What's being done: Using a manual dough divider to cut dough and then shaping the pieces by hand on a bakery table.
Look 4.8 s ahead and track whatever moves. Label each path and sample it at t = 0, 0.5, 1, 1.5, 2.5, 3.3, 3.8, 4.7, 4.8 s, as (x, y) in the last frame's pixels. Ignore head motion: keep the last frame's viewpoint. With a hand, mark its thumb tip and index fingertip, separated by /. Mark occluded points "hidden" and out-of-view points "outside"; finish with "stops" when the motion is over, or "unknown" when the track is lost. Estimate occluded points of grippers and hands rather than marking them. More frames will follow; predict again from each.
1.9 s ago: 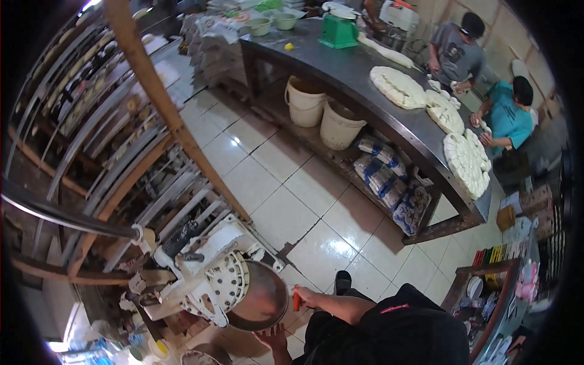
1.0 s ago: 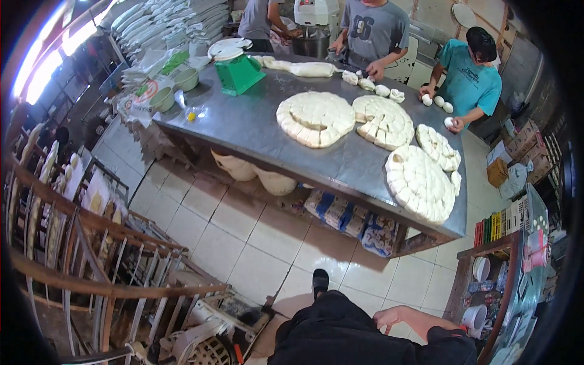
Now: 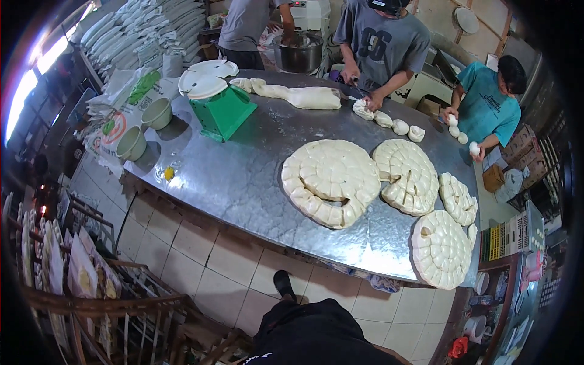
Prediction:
small white dough piece: hidden hidden hidden hidden hidden hidden hidden (320, 216) (323, 229)
left hand: (263, 341)/(266, 341) (245, 309)/(248, 310) (253, 304)/(255, 305) (267, 300)/(268, 302) (324, 224)/(319, 217) (335, 237)/(342, 237) (355, 247)/(356, 241) (329, 221)/(314, 213) (329, 237)/(323, 229)
right hand: (359, 352)/(355, 350) (333, 343)/(331, 344) (345, 334)/(345, 333) (367, 335)/(363, 332) (346, 212)/(361, 205) (414, 302)/(419, 300) (404, 261)/(407, 253) (343, 216)/(350, 204) (347, 220)/(353, 208)

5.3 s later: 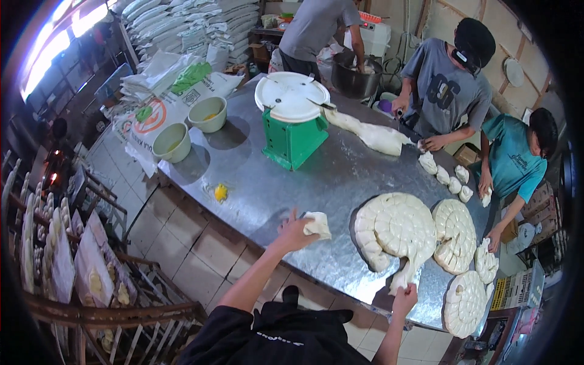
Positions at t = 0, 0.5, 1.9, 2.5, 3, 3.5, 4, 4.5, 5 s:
green kitchen scale with white top: (293, 123) (274, 114) (248, 104) stops
small white dough piece: (317, 225) (311, 233) (313, 226) (325, 266) (311, 237) (321, 233) (321, 255) (335, 263) (341, 278)
small white dough piece: (401, 282) (401, 278) (431, 298) (405, 308) (422, 294) (415, 294) (394, 299) (385, 298) (363, 289)
left hand: (308, 237)/(306, 222) (297, 143)/(295, 130) (327, 238)/(325, 213) (343, 269)/(335, 260) (330, 246)/(321, 239) (343, 234)/(333, 223) (338, 263)/(329, 249) (346, 269)/(334, 262) (354, 277)/(351, 272)
right hand: (402, 289)/(406, 287) (401, 288)/(404, 288) (431, 307)/(440, 302) (410, 296)/(415, 300) (423, 288)/(429, 291) (428, 274)/(432, 277) (391, 294)/(398, 297) (380, 288)/(385, 291) (363, 282)/(363, 281)

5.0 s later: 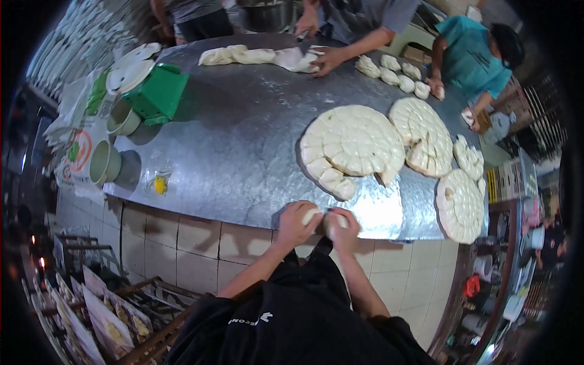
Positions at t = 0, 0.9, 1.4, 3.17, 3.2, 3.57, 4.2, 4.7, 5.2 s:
small white dough piece: (309, 218) (292, 202) stops
small white dough piece: (338, 222) (321, 203) stops
small white dough piece: hidden (291, 186) (248, 187) (246, 199) (246, 195) (267, 211) (267, 215) (251, 207) (295, 227)
small white dough piece: hidden (401, 214) (387, 191) (368, 214) (372, 210) (342, 219) (336, 224) (357, 218) (316, 229)
left hand: (320, 214)/(315, 209) (284, 192)/(281, 182) (257, 190)/(245, 183) (259, 190)/(242, 186) (262, 185)/(244, 180) (274, 207)/(261, 205) (275, 210)/(264, 209) (256, 199)/(250, 196) (303, 212)/(282, 194)
right hand: (334, 215)/(335, 213) (404, 218)/(406, 215) (382, 185)/(391, 186) (367, 206)/(376, 204) (368, 201)/(378, 197) (336, 220)/(346, 216) (327, 224)/(339, 219) (358, 211)/(365, 209) (314, 209)/(333, 194)

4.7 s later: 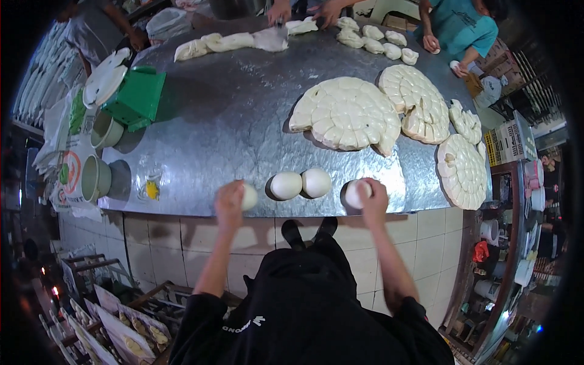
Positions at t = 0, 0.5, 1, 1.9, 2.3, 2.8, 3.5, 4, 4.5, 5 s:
small white dough piece: (286, 185) (287, 185) (278, 153) stops
small white dough piece: (316, 182) (316, 181) (307, 152) stops
small white dough piece: (245, 196) (294, 211) (278, 178) stops
small white dough piece: (358, 193) (315, 210) (306, 178) stops
small white dough piece: hidden hidden hidden (199, 148) (226, 185) (225, 191) (235, 196) (252, 202) (255, 207) (245, 201)
small white dough piece: hidden hidden hidden (386, 186) (375, 176) (380, 203) (362, 198) (345, 200) (334, 202) (348, 194)
left hand: (248, 187)/(242, 185) (300, 194)/(275, 178) (264, 161)/(251, 145) (205, 160)/(192, 145) (237, 188)/(225, 176) (246, 198)/(233, 192) (252, 198)/(232, 191) (263, 197)/(249, 198) (269, 200)/(257, 201) (237, 176)/(233, 175)
right hand: (358, 186)/(365, 183) (311, 189)/(329, 171) (357, 170)/(371, 154) (387, 204)/(393, 200) (366, 169)/(377, 163) (369, 198)/(376, 198) (355, 204)/(365, 196) (333, 194)/(343, 194) (326, 200)/(338, 194) (363, 162)/(366, 158)

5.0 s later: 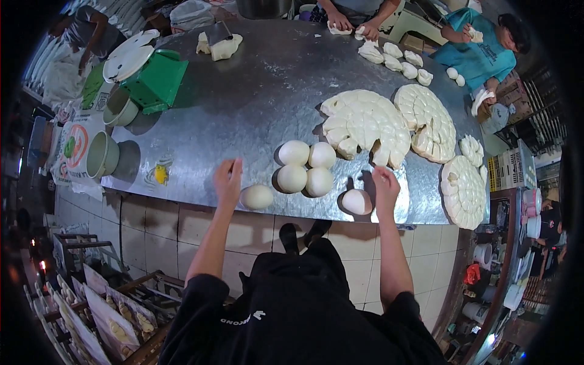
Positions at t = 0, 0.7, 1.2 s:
small white dough piece: (294, 153) (294, 153) (280, 119)
small white dough piece: (321, 156) (321, 156) (310, 121)
small white dough piece: (292, 178) (296, 178) (279, 147)
small white dough piece: (318, 182) (323, 181) (305, 153)
small white dough piece: (257, 197) (295, 204) (276, 182)
small white dough piece: (357, 202) (319, 208) (307, 186)
left hand: (252, 171)/(249, 170) (289, 178)/(278, 170) (272, 141)/(269, 123)
right hand: (374, 173)/(377, 169) (326, 186)/(352, 167) (305, 151)/(318, 124)

